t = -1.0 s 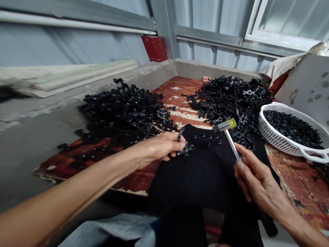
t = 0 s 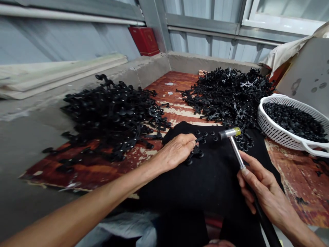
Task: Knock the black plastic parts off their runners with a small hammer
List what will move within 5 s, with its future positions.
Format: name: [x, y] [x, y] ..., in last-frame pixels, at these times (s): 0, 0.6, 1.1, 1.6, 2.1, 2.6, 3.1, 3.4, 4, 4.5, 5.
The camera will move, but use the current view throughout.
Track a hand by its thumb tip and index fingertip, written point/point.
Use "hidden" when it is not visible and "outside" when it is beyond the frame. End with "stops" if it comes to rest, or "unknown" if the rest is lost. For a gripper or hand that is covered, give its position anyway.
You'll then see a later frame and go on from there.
small hammer with yellow tip: [244, 169] [243, 169] [230, 153] [238, 151] [247, 171] [251, 176] [251, 176] [252, 176] [253, 177] stops
black plastic branched piece: [196, 149] [196, 149] [196, 147] [196, 147] [196, 156] [192, 147] [189, 149] [190, 147] [190, 153] [206, 150] [212, 145]
left hand: [196, 142]/[193, 151] [195, 142]/[192, 151] [193, 142]/[195, 149] [194, 143]/[193, 150] [197, 153]/[192, 159] [195, 147]/[184, 143] [191, 150]/[184, 148] [193, 146]/[186, 149] [198, 150]/[196, 152] [210, 149]/[204, 156] [216, 146]/[209, 152]
right hand: [241, 167]/[235, 153] [241, 168]/[235, 153] [236, 169]/[220, 144] [236, 164]/[222, 136] [244, 169]/[240, 150] [250, 174]/[244, 155] [251, 175]/[245, 154] [252, 176]/[247, 155] [253, 175]/[247, 154] [256, 175]/[251, 153] [256, 173]/[250, 154]

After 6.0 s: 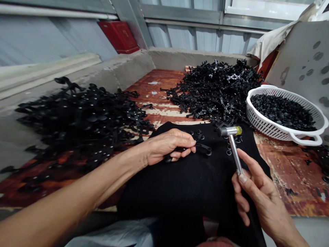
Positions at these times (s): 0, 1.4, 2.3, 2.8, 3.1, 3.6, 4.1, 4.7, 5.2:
small hammer with yellow tip: [240, 174] [228, 147] [236, 147] [230, 150] [248, 171] [254, 171] [258, 168] [268, 174] [245, 195]
black plastic branched piece: [195, 147] [193, 146] [192, 148] [192, 147] [164, 150] hidden hidden hidden hidden
black plastic branched piece: hidden hidden hidden hidden hidden hidden hidden [203, 137] [215, 165]
left hand: [199, 145]/[194, 153] [197, 145]/[193, 153] [198, 145]/[193, 152] [198, 144]/[194, 150] [168, 147]/[159, 157] [77, 79]/[71, 75] [200, 117]/[201, 113] [200, 134]/[198, 121] [224, 176]/[214, 158]
right hand: [239, 172]/[236, 151] [234, 157]/[219, 137] [235, 157]/[221, 131] [233, 159]/[220, 138] [247, 171]/[243, 157] [252, 171]/[248, 158] [256, 168]/[250, 158] [257, 166]/[253, 162] [227, 185]/[228, 182]

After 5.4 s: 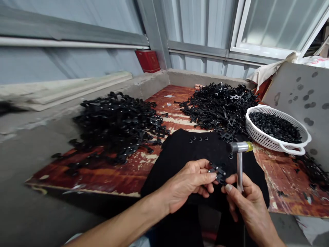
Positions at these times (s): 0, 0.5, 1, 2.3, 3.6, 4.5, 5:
small hammer with yellow tip: [240, 189] [231, 191] [222, 192] [235, 177] [222, 162] [225, 163] [219, 161]
black plastic branched piece: [218, 173] [211, 175] [207, 170] [181, 145] [183, 145] stops
left hand: [223, 173]/[216, 174] [208, 172]/[200, 189] [207, 170]/[207, 177] [189, 139]/[181, 143] [186, 139]/[181, 143] stops
right hand: [225, 182]/[226, 183] [216, 183]/[217, 185] [208, 185]/[208, 188] [224, 173]/[223, 175] [219, 160]/[217, 166] [221, 162]/[217, 163] [216, 160]/[213, 149]

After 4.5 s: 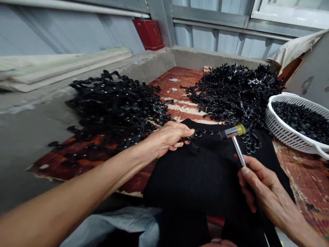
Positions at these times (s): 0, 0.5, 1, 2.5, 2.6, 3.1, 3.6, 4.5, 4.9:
small hammer with yellow tip: [245, 167] [237, 162] [242, 165] [242, 165] [242, 165] [231, 150] [221, 143] [230, 145] [223, 146]
black plastic branched piece: [191, 139] [192, 141] [190, 138] [191, 140] [191, 141] [192, 140] [192, 140] [202, 155] [200, 154]
left hand: [194, 132]/[188, 138] [195, 132]/[189, 138] [195, 132]/[188, 136] [194, 132]/[189, 138] [194, 132]/[189, 138] [196, 133]/[191, 137] [194, 133]/[190, 138] [202, 151]/[196, 159] [199, 142]/[191, 133]
right hand: [241, 166]/[233, 164] [234, 163]/[228, 146] [239, 163]/[234, 149] [239, 164]/[233, 149] [239, 164]/[234, 149] [226, 153]/[217, 128] [225, 152]/[211, 127] [216, 144]/[218, 144] [209, 142]/[213, 145]

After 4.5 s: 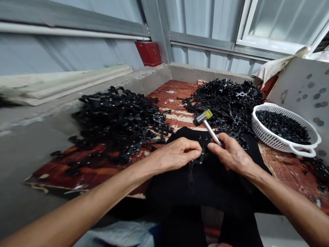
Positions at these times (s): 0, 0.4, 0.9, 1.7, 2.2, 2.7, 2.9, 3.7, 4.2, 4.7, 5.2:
small hammer with yellow tip: [221, 147] [215, 147] [215, 144] [234, 161] [233, 161] [228, 152] [221, 146] [221, 143] [219, 145] [238, 154] [239, 158]
black plastic branched piece: [198, 156] [196, 155] [196, 153] [192, 136] [192, 136] [192, 136] [192, 135] [192, 135] [192, 136] [191, 141] [196, 143]
left hand: [198, 153]/[193, 160] [196, 145]/[189, 139] [201, 147]/[200, 147] [196, 136]/[191, 137] [196, 136]/[192, 138] [196, 136]/[191, 137] [196, 136]/[192, 136] [196, 136]/[191, 136] [196, 136]/[192, 137] [197, 139]/[194, 139] [203, 144]/[200, 144]
right hand: [209, 146]/[211, 147] [204, 145]/[207, 147] [203, 144]/[207, 144] [224, 159]/[226, 163] [225, 159]/[225, 163] [225, 153]/[218, 148] [220, 151]/[211, 130] [222, 149]/[211, 127] [219, 151]/[211, 130] [234, 152]/[232, 139] [236, 155]/[233, 143]

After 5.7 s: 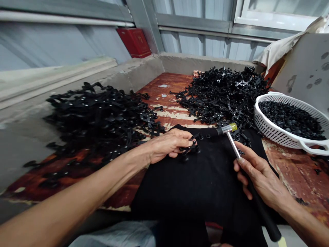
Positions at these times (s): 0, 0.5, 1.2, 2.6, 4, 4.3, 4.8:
small hammer with yellow tip: [240, 159] [239, 159] [229, 152] [230, 142] [237, 164] stops
black plastic branched piece: [189, 148] [190, 147] [190, 148] [188, 149] [214, 149] [217, 148] [211, 148]
left hand: [197, 146]/[190, 147] [198, 146]/[191, 146] [197, 146]/[192, 146] [196, 148]/[189, 148] [214, 135]/[214, 140] [219, 132]/[218, 138] [211, 136]/[209, 143]
right hand: [236, 157]/[232, 143] [235, 157]/[232, 143] [227, 155]/[216, 134] [224, 143]/[218, 135] [229, 154]/[229, 157] [230, 154]/[230, 159] [226, 161]/[229, 162]

